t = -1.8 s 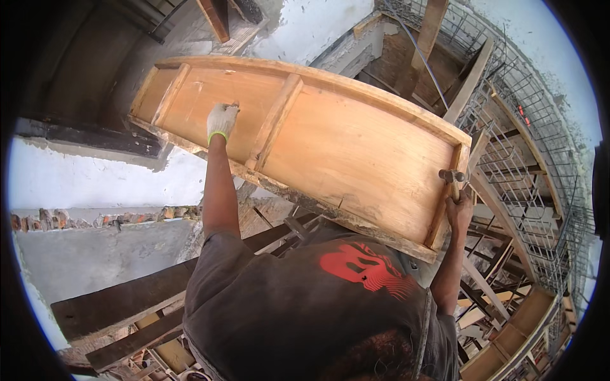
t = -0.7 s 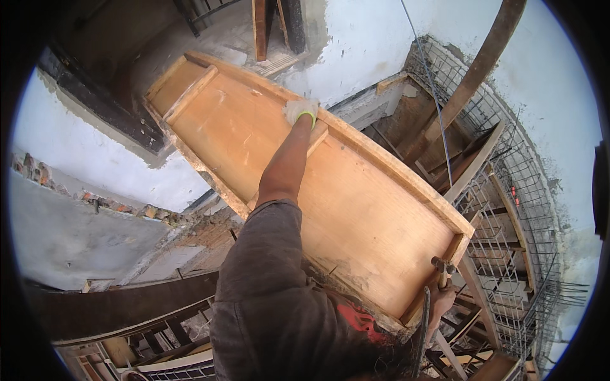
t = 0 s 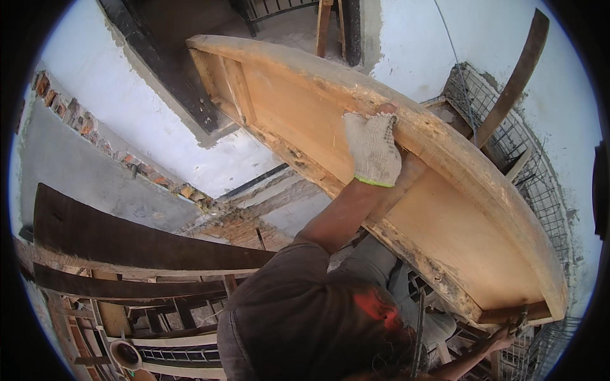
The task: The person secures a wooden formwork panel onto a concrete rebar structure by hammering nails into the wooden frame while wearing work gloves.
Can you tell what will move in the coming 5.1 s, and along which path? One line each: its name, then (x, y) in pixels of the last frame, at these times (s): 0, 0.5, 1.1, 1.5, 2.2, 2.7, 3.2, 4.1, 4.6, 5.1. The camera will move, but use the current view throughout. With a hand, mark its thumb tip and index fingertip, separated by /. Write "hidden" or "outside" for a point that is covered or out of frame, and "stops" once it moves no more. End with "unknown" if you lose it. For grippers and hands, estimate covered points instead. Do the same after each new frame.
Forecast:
wooden formwork panel: (391, 167) (461, 242) (460, 246) (445, 233) (458, 258) (472, 278) (474, 276) (500, 318) (501, 340) (484, 300)
wooden-handled ball-peen hammer: (510, 331) (476, 349) (428, 252) (425, 256) (422, 266) (453, 311) (455, 292) (495, 323) (472, 340) (472, 339)
left hand: (389, 117)/(379, 104) (410, 187)/(413, 163) (370, 184)/(408, 172) (269, 113)/(275, 108) (391, 145)/(393, 135) (419, 189)/(424, 180) (379, 136)/(384, 119) (522, 185)/(510, 176) (513, 71)/(496, 44) unknown
right hand: (512, 319)/(516, 321) (493, 341)/(495, 337) (424, 239)/(448, 242) (415, 236)/(456, 234) (407, 248)/(450, 241) (441, 312)/(452, 290) (472, 277)/(483, 256) (519, 321)/(521, 321) (493, 350)/(492, 351) (493, 351)/(492, 353)

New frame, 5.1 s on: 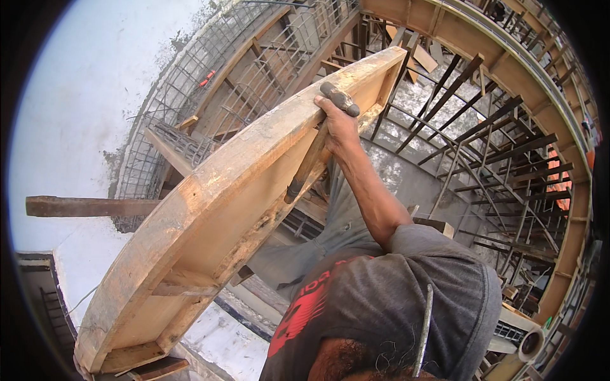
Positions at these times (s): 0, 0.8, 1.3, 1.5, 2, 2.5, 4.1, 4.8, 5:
wooden formwork panel: (267, 167) (270, 146) (285, 102) (289, 107) (302, 93) (315, 75) (297, 87) stops
wooden-handled ball-peen hammer: (319, 141) (289, 139) (317, 88) (317, 92) (356, 90) (324, 126) (292, 104) (298, 104) (301, 104)
long grey wire: (88, 295) (88, 295) (88, 295) (88, 295) (88, 295) (88, 295) (88, 295) (220, 208) (217, 211)
right hand: (319, 97)/(324, 88) (287, 86)/(289, 85) (316, 46)/(317, 47) (317, 50)/(317, 50) (347, 54)/(348, 60) (310, 83)/(314, 87) (281, 63)/(281, 59) (289, 64)/(288, 63) (289, 67)/(291, 61)

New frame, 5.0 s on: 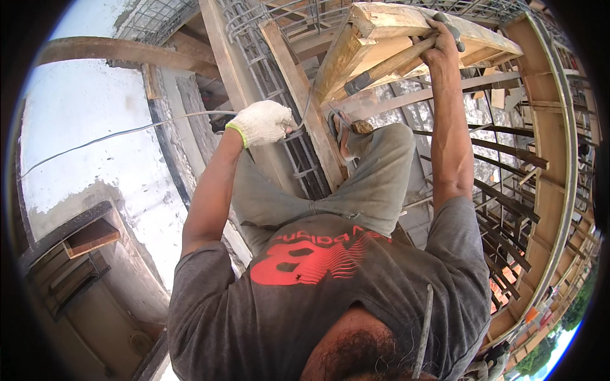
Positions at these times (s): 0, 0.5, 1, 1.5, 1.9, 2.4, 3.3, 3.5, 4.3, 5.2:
wooden formwork panel: (415, 43) (419, 49) (439, 98) (455, 128) (455, 139) (437, 139) (430, 143) (423, 144) (426, 142) (438, 139)
wooden-handled ball-peen hammer: (402, 59) (415, 72) (489, 109) (505, 171) (477, 221) (462, 258) (477, 183) (423, 177) (458, 181) (399, 209)
long grey wire: (229, 112) (209, 174) (232, 128) (232, 168) stops
left hand: (283, 132)/(280, 127) (247, 180)/(245, 175) (311, 128)/(307, 121) (367, 132)/(370, 137) (375, 131)/(376, 130) (389, 140)/(383, 130) (384, 135)/(388, 121) (379, 134)/(386, 122) (370, 129)/(376, 119) (373, 126)/(376, 112)
right hand: (427, 20)/(431, 16) (442, 35)/(439, 32) (502, 82)/(501, 69) (525, 143)/(519, 133) (517, 187)/(510, 177) (458, 237)/(471, 218) (448, 154)/(500, 88) (426, 175)/(440, 135) (444, 190)/(462, 150) (400, 216)/(408, 191)

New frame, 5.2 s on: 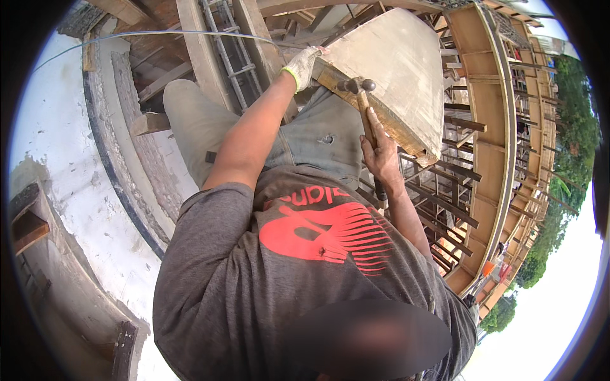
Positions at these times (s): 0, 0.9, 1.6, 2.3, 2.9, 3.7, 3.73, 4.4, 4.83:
wooden formwork panel: (393, 74) (386, 58) (439, 68) (467, 86) (454, 73) (457, 83) (456, 78) (463, 83) (468, 87)
wooden-handled ball-peen hammer: (368, 129) (398, 136) (416, 137) (472, 207) (452, 109) (548, 304) (543, 294) (469, 133) (461, 131)
left hand: (330, 61)/(330, 53) (312, 44)/(326, 48) (369, 20)/(388, 20) (405, 13)/(426, 14) (403, 26)/(413, 24) (405, 23)/(418, 23) (402, 21)/(416, 22) (418, 40)/(429, 41) (422, 36)/(434, 37)
right hand: (369, 137)/(376, 107) (381, 146)/(390, 137) (396, 152)/(407, 147) (449, 178)/(455, 170) (451, 141)/(458, 150) (538, 270)/(541, 217) (527, 255)/(534, 206) (462, 161)/(466, 168) (464, 148)/(467, 156)

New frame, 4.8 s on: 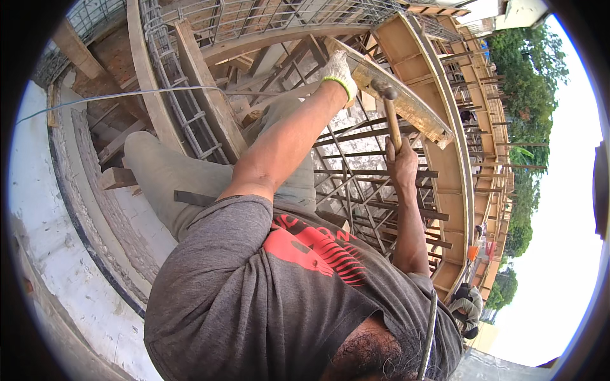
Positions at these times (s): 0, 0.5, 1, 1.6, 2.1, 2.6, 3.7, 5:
wooden formwork panel: (394, 90) (395, 93) (385, 84) (388, 86) (394, 90) (355, 90) (326, 53) (289, 39)
wooden-handled ball-peen hammer: (394, 129) (414, 127) (436, 117) (458, 206) (400, 153) (410, 188) (334, 111) (302, 106)
left hand: (344, 57)/(355, 55) (348, 56)/(355, 52) (344, 56)/(357, 55) (351, 55)/(365, 56) (353, 60)/(365, 63) (295, 86)/(309, 83) (219, 44)/(229, 60) (230, 46)/(234, 61)
right hand: (400, 142)/(406, 148) (411, 141)/(419, 148) (422, 134)/(429, 143) (436, 151)/(435, 152) (402, 151)/(408, 157) (400, 178)/(399, 180) (344, 96)/(342, 83) (303, 92)/(303, 84)

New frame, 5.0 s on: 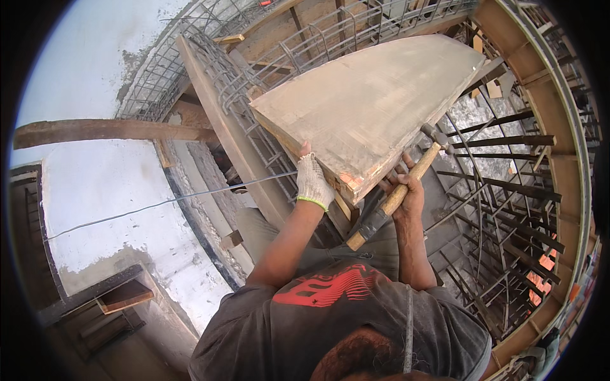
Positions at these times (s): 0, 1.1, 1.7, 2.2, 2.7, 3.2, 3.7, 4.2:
wooden formwork panel: (376, 100) (399, 87) (411, 55) (366, 43) (353, 69) (402, 57) (378, 77) (389, 97)
wooden-handled ball-peen hammer: (405, 186) (428, 127) (432, 50) (428, 48) (425, 47) (423, 46) (399, 55) (407, 87)
left hand: (306, 140)/(323, 138) (317, 169)/(313, 135) (314, 120)/(284, 92) (325, 75)/(286, 64) (355, 94)/(312, 80) (346, 129)/(317, 108) (324, 150)/(298, 124) (296, 137)/(281, 123)
right hand: (403, 174)/(408, 150) (436, 122)/(432, 115) (443, 41)/(436, 39) outside (432, 8)/(426, 7) (430, 35)/(425, 34) (404, 45)/(405, 45) (411, 75)/(408, 68)

